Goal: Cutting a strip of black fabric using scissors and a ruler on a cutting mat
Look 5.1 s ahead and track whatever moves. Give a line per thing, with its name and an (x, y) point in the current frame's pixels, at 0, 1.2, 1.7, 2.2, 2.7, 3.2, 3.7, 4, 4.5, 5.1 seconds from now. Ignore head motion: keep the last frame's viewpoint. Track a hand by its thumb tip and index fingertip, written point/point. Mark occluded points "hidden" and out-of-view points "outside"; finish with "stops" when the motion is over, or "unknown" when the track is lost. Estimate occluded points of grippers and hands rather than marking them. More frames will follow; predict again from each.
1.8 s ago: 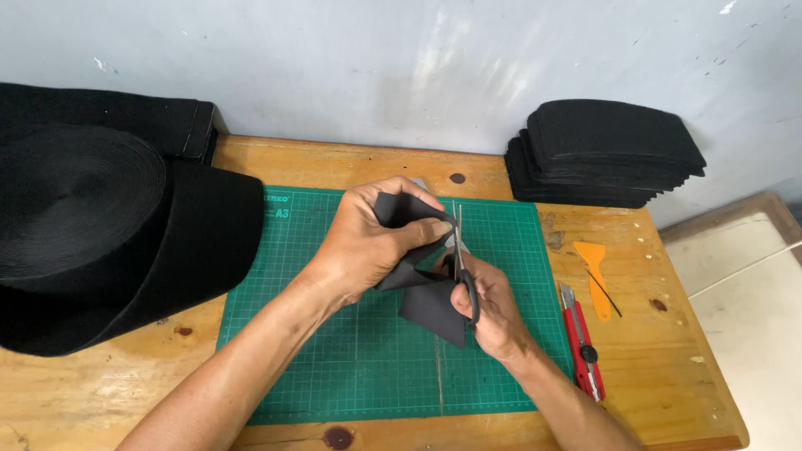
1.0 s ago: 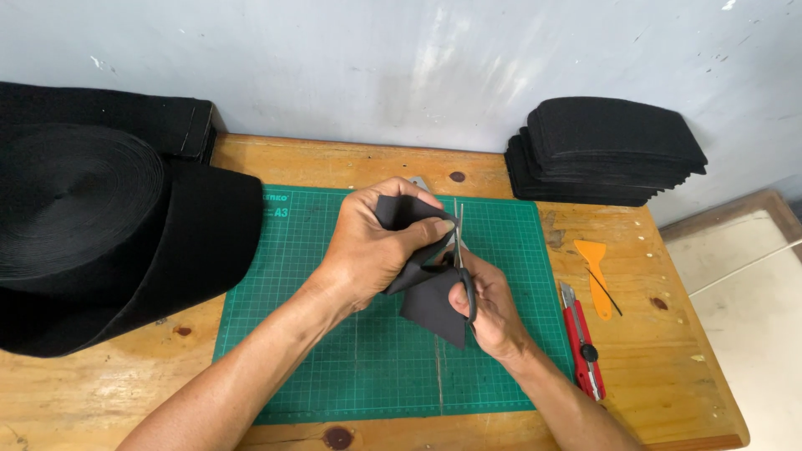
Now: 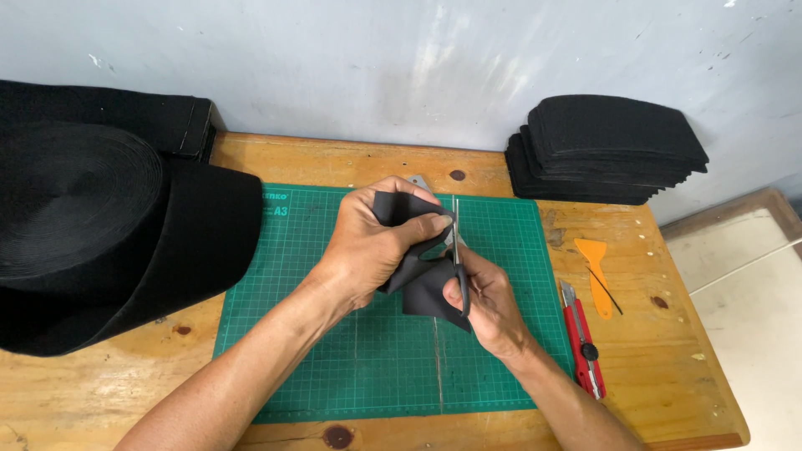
black fabric strip: (412, 269) (412, 270) (402, 269) (392, 264) (384, 264) stops
black-handled scissors: (457, 259) (459, 262) (453, 266) (449, 268) stops
left hand: (448, 221)/(438, 200) (446, 225)/(443, 203) (439, 228)/(436, 200) (431, 231)/(419, 200) (423, 234)/(416, 202) stops
right hand: (433, 272)/(426, 276) (445, 288)/(435, 291) (434, 284)/(434, 290) (442, 297)/(450, 306) (434, 294)/(446, 312) (447, 295)/(448, 307) (434, 296)/(442, 310) (440, 296)/(444, 309) (442, 296)/(444, 310) (434, 295)/(444, 310)

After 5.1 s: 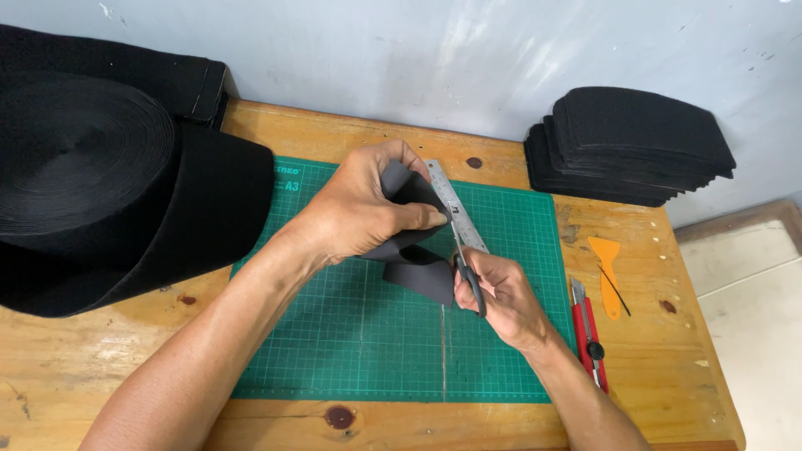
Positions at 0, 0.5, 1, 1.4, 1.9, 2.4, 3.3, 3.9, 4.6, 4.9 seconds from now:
black fabric strip: (400, 248) (395, 247) (412, 246) (434, 253) (443, 255) (436, 258) (425, 260) (416, 257) stops
black-handled scissors: (461, 261) (461, 261) (489, 236) (495, 238) (484, 240) (482, 249) (480, 251) (476, 253) stops
left hand: (443, 220)/(437, 190) (436, 218)/(430, 189) (451, 194)/(442, 171) (459, 190)/(440, 176) (465, 195)/(449, 180) (471, 205)/(462, 184) (468, 208)/(462, 185) (463, 211)/(460, 185) stops
right hand: (449, 283)/(456, 299) (451, 290)/(462, 306) (477, 256)/(477, 276) (479, 247)/(472, 270) (472, 257)/(466, 275) (472, 269)/(466, 284) (465, 277)/(455, 283) (464, 276)/(466, 288) stops

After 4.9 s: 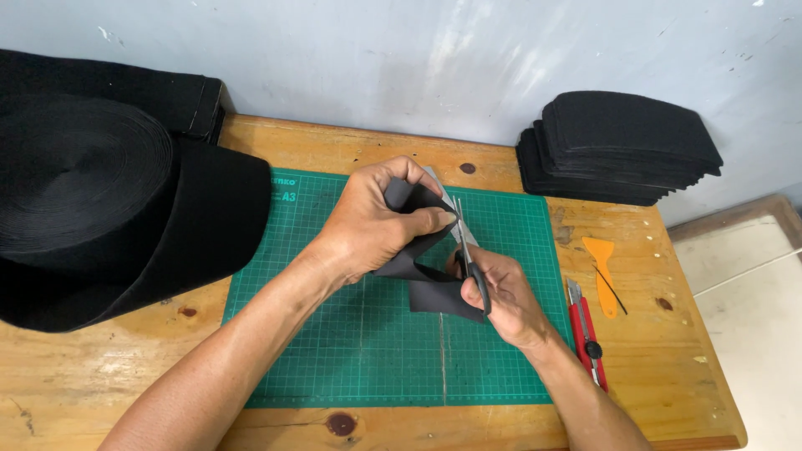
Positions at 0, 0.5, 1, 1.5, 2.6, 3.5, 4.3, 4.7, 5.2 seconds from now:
black fabric strip: (407, 264) (405, 263) (401, 262) (397, 261) (425, 248) (424, 258) (417, 263) (418, 261) (410, 284)
black-handled scissors: (466, 257) (465, 257) (465, 259) (462, 260) (481, 244) (477, 232) (464, 240) (474, 240) (471, 244)
left hand: (452, 217)/(448, 194) (449, 216)/(446, 193) (447, 217)/(443, 193) (445, 215)/(443, 192) (446, 198)/(442, 182) (445, 224)/(442, 206) (440, 214)/(443, 206) (452, 216)/(429, 216) (476, 246)/(467, 234)
right hand: (458, 276)/(458, 289) (458, 278)/(463, 288) (466, 281)/(469, 295) (454, 282)/(466, 299) (464, 267)/(470, 276) (470, 264)/(502, 233) (445, 266)/(467, 237) (457, 266)/(476, 241) (449, 271)/(477, 240)

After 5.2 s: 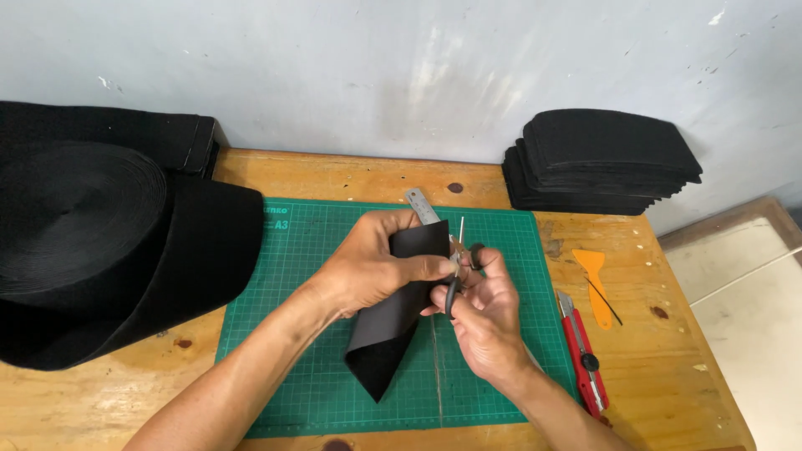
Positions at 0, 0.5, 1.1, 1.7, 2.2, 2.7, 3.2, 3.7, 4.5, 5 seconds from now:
black fabric strip: (395, 307) (397, 301) (410, 309) (398, 279) (390, 281) (388, 282) (389, 284) (404, 293) (416, 296) (418, 295)
black-handled scissors: (457, 264) (488, 253) (484, 243) (463, 264) (456, 271) (454, 273) (453, 269) (456, 273) stops
left hand: (457, 267)/(448, 255) (443, 264)/(439, 238) (443, 281)/(440, 267) (419, 228)/(423, 225) (418, 226)/(425, 227) (418, 231)/(429, 231) (422, 230)/(431, 231) (434, 234)/(443, 240) (439, 238)/(448, 244) (438, 237)/(447, 244)
right hand: (437, 291)/(464, 259) (466, 274)/(476, 254) (461, 267)/(487, 244) (459, 289)/(457, 292) (451, 298)/(452, 303) (446, 297)/(453, 308) (444, 294)/(452, 306) (450, 299)/(454, 314) (452, 297)/(446, 309) (447, 297)/(444, 309)

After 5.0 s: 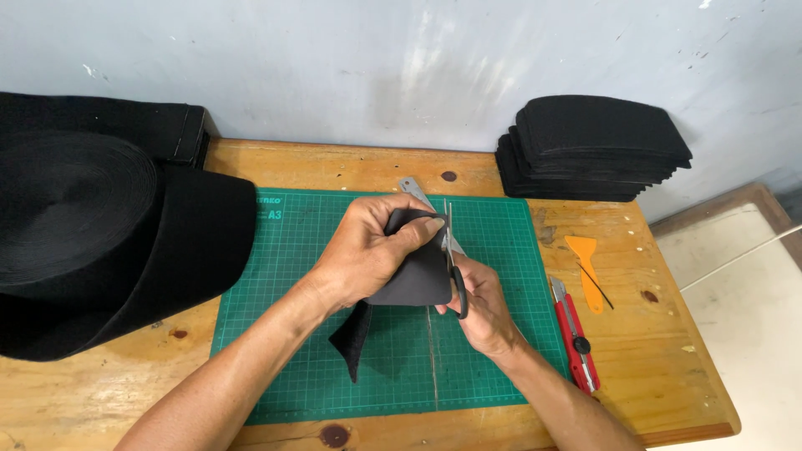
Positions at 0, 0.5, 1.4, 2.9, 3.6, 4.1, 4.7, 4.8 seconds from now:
black fabric strip: (411, 281) (394, 280) (395, 277) (410, 281) (422, 284) (418, 284) (391, 279) (388, 277)

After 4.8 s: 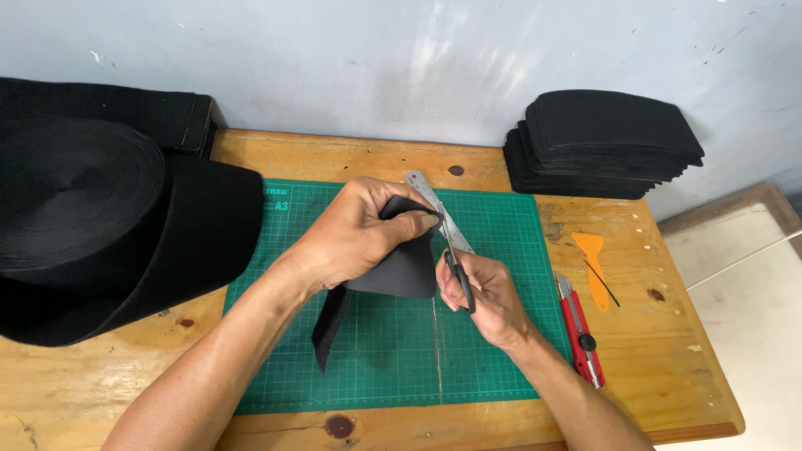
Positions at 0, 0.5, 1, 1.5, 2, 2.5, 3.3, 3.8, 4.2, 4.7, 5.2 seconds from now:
black fabric strip: (396, 271) (382, 272) (373, 272) (362, 273) (357, 273) (359, 274) (371, 269) (417, 271) (423, 271) stops
black-handled scissors: (452, 258) (449, 260) (445, 263) (442, 267) (439, 268) (439, 269) (466, 246) (468, 247) (463, 252) stops
left hand: (429, 217)/(441, 223) (424, 223)/(436, 227) (417, 225)/(426, 230) (405, 233)/(411, 240) (396, 234)/(402, 243) (402, 236)/(407, 243) (415, 224)/(420, 230) (443, 213)/(450, 218) stops
right hand: (442, 282)/(448, 295) (444, 282)/(446, 298) (440, 283)/(447, 298) (436, 289)/(445, 302) (435, 290)/(451, 304) (434, 293)/(448, 306) (458, 260)/(462, 283) (458, 264)/(451, 277) (448, 277)/(437, 278) (448, 278)/(444, 281) (447, 277)/(446, 291)

